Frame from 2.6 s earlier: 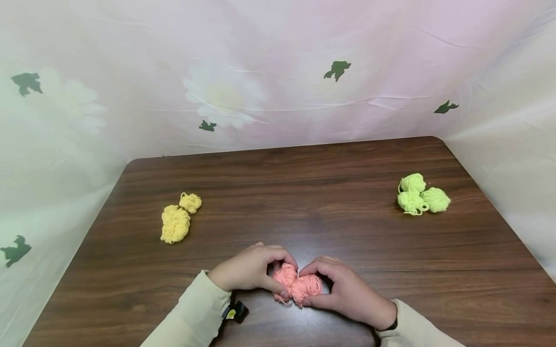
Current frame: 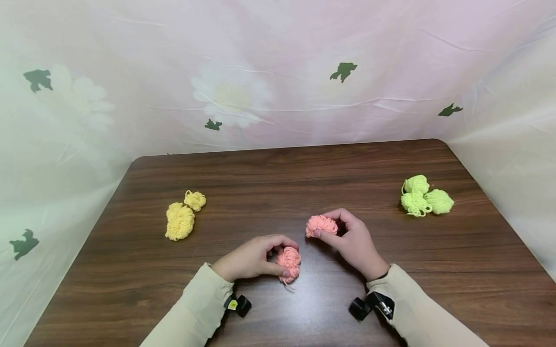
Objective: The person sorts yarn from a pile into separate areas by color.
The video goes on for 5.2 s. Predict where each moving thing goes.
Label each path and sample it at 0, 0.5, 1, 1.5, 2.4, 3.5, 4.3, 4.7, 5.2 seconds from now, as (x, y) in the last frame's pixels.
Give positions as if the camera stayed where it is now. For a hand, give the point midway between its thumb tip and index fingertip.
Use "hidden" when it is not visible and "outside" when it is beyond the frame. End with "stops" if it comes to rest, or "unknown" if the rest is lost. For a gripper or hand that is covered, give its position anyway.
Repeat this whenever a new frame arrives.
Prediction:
pink yarn ball: (289, 263) (290, 264) (290, 263) (290, 265) (290, 261) (290, 259) (285, 241) (283, 228) (285, 213)
pink yarn ball: (321, 227) (318, 218) (317, 212) (316, 205) stops
left hand: (298, 264) (298, 265) (298, 266) (298, 270) (298, 265) (298, 260) (290, 240) (287, 225) (288, 211)
right hand: (324, 228) (320, 218) (321, 213) (320, 206) stops

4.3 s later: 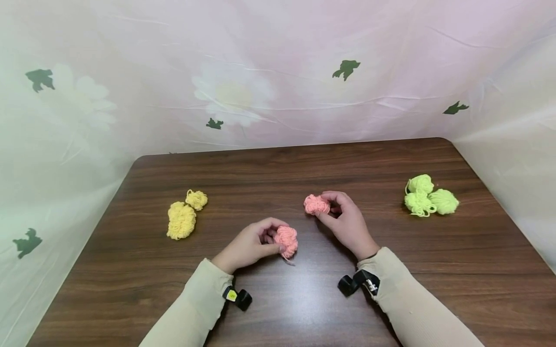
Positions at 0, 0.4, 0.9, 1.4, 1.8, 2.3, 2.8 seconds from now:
pink yarn ball: (286, 241) (284, 228) (287, 213) (291, 207) (294, 204) stops
left hand: (291, 241) (288, 225) (290, 211) (293, 203) (297, 201) (299, 201) (298, 205)

